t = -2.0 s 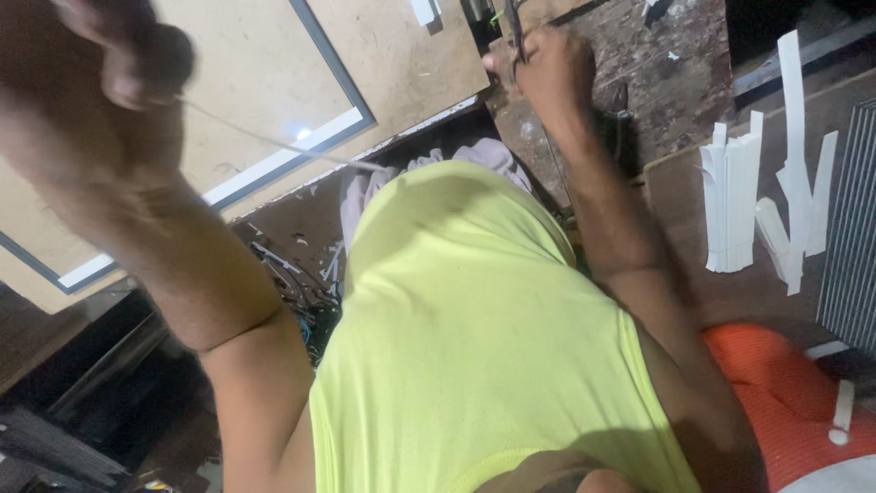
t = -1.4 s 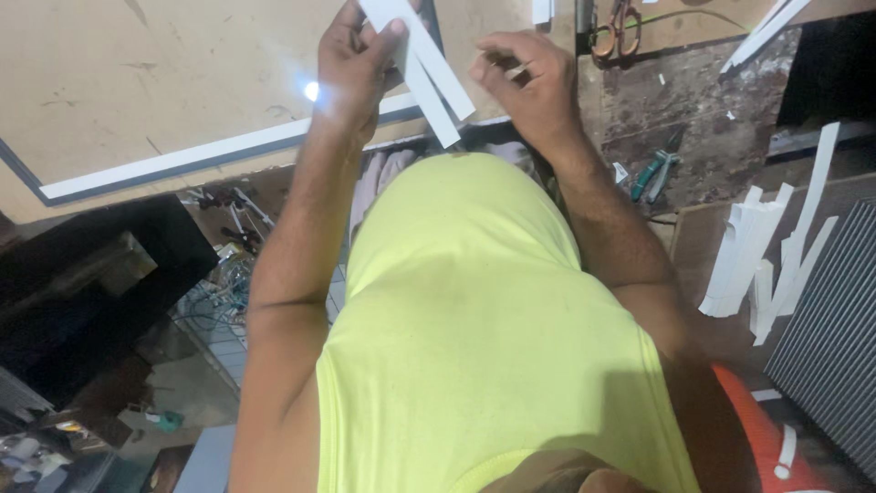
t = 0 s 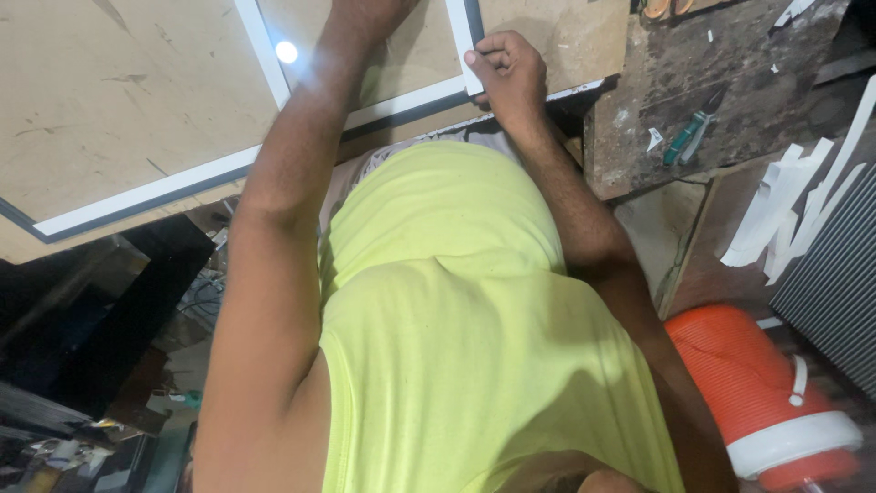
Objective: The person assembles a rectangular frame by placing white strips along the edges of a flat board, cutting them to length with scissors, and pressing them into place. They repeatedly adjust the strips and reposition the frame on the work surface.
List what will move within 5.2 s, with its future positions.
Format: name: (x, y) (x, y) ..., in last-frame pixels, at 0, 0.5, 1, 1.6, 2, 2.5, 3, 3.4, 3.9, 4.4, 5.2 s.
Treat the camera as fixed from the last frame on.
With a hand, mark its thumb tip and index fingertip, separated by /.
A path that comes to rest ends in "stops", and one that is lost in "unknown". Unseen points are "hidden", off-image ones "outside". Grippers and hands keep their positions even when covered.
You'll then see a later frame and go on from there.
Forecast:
white strip: (458, 30) (461, 38) (463, 30) outside outside (480, 7) (394, 2) outside (446, 70) (549, 120) (719, 207)
white strip: (260, 44) (260, 44) (253, 2) outside (379, 13) (396, 44) (397, 7) (379, 5) (487, 83) (576, 142) (759, 245)
scissors with copper handles: (668, 7) (668, 7) (668, 7) (668, 7) (668, 7) (668, 7) (668, 7) (668, 7) (668, 7) outside (679, 216)
right hand: (471, 56)/(482, 48) (477, 83)/(491, 69) (478, 81)/(493, 68) (483, 76)/(498, 73) (478, 54)/(479, 46) (507, 80)/(516, 68) (429, 105)/(433, 71) (422, 27)/(422, 15) (475, 9)/outside outside (637, 302)/(656, 224)

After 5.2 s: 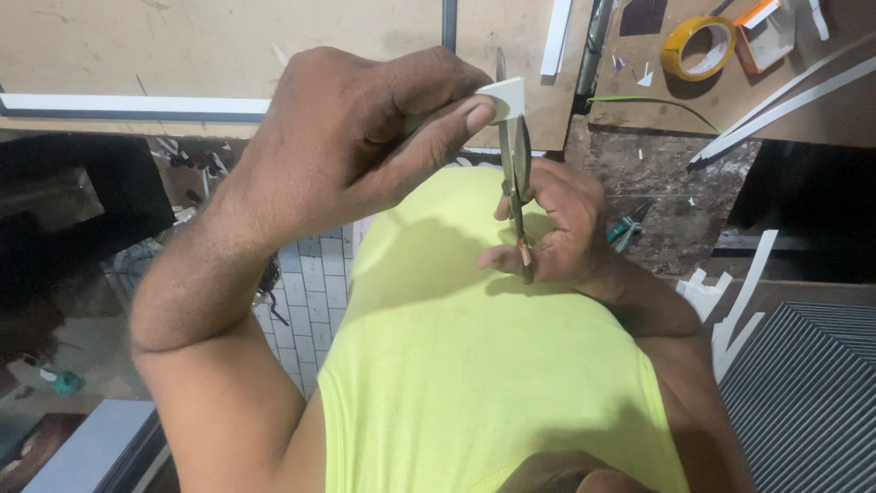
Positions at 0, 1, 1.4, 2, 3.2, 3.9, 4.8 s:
white strip: (498, 100) (266, 157) (142, 334) (32, 476) outside outside outside
white strip: (498, 100) (266, 157) (142, 334) (32, 476) outside outside outside
scissors with copper handles: (513, 171) (533, 5) (404, 110) hidden hidden hidden hidden
left hand: (479, 123)/(478, 102) (253, 179)/(275, 162) (147, 348)/(135, 321) (60, 485)/(44, 482) outside outside outside
right hand: (478, 265)/(515, 208) (522, 57)/(546, 59) (303, 128)/(309, 108) outside outside outside outside

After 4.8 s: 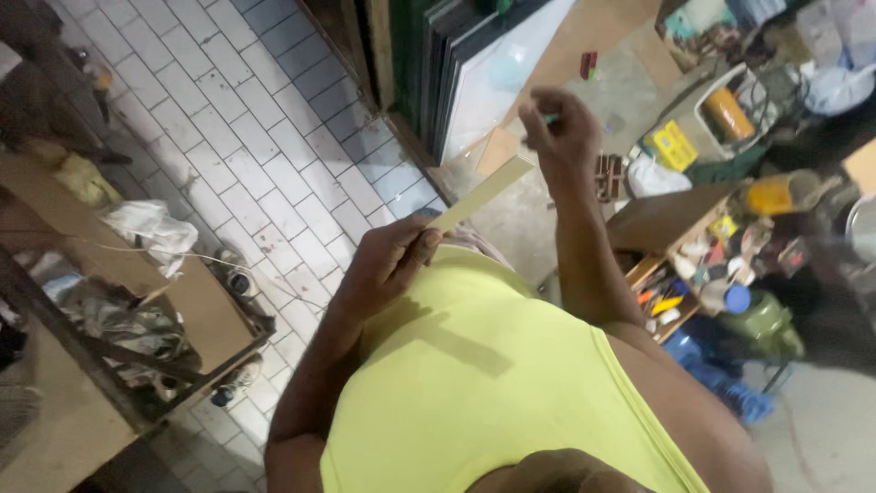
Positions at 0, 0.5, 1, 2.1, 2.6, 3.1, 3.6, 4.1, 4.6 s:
white strip: (468, 203) (495, 101) (343, 333) outside outside outside outside outside outside
white strip: (468, 203) (495, 98) (343, 331) outside outside outside outside outside outside
left hand: (437, 240)/(444, 236) (468, 152)/(473, 142) (362, 379)/(375, 347) outside outside outside outside outside outside
right hand: (528, 119)/(537, 105) outside outside outside outside outside outside outside outside

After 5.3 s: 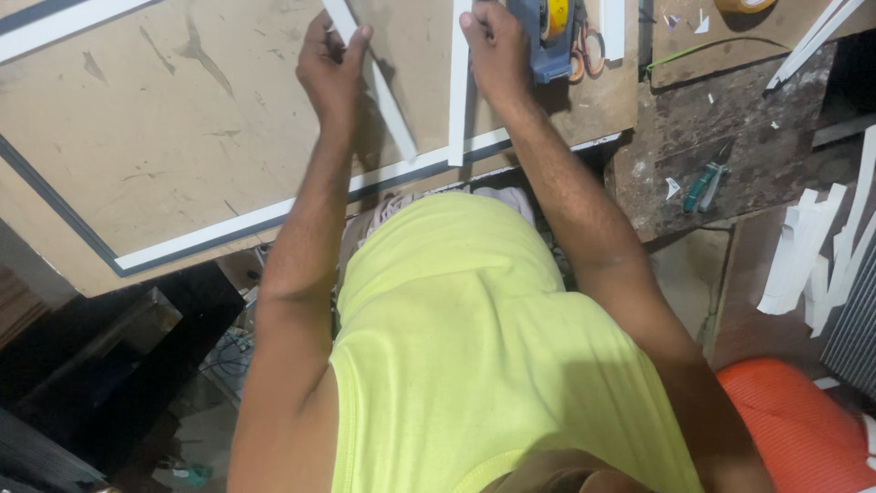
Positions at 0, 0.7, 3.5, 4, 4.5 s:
white strip: (458, 71) (486, 61) (498, 95) stops
white strip: (367, 66) (299, 115) stops
left hand: (363, 29)/(337, 11) (463, 78)/(465, 32) unknown
right hand: (462, 16)/(468, 27) (477, 151)/(500, 120) (503, 131)/(522, 122) (496, 143)/(515, 138) (501, 167)/(518, 147)

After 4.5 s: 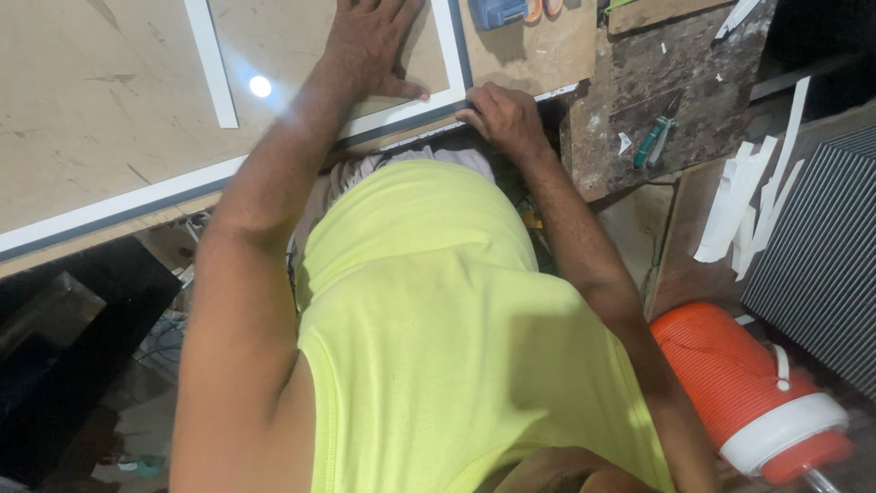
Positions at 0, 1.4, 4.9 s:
right hand: (457, 121)/(474, 98) (509, 48)/(511, 51) (501, 14)/(501, 20)

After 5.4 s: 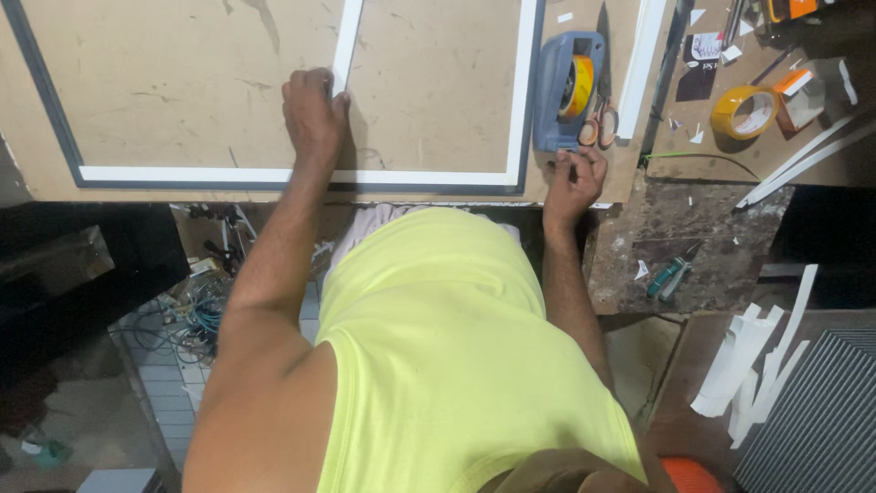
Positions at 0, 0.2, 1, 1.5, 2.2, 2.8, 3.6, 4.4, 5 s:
white strip: (346, 41) (355, 46) (313, 186) (70, 139) (11, 95) outside outside outside outside
left hand: (344, 97)/(327, 75) (340, 95)/(325, 73) (304, 196)/(321, 202) (70, 163)/(126, 170) (21, 163)/(39, 157) (15, 144)/(13, 132) (30, 144)/(6, 113) (41, 152)/(16, 114) (58, 152)/(27, 110)
right hand: (561, 152)/(560, 156) (554, 163)/(558, 165) (371, 237)/(406, 196) (93, 133)/(121, 89) (46, 74)/(59, 57) (37, 78)/(55, 88) (53, 113)/(41, 99) (68, 185)/(69, 178) (79, 164)/(100, 154)

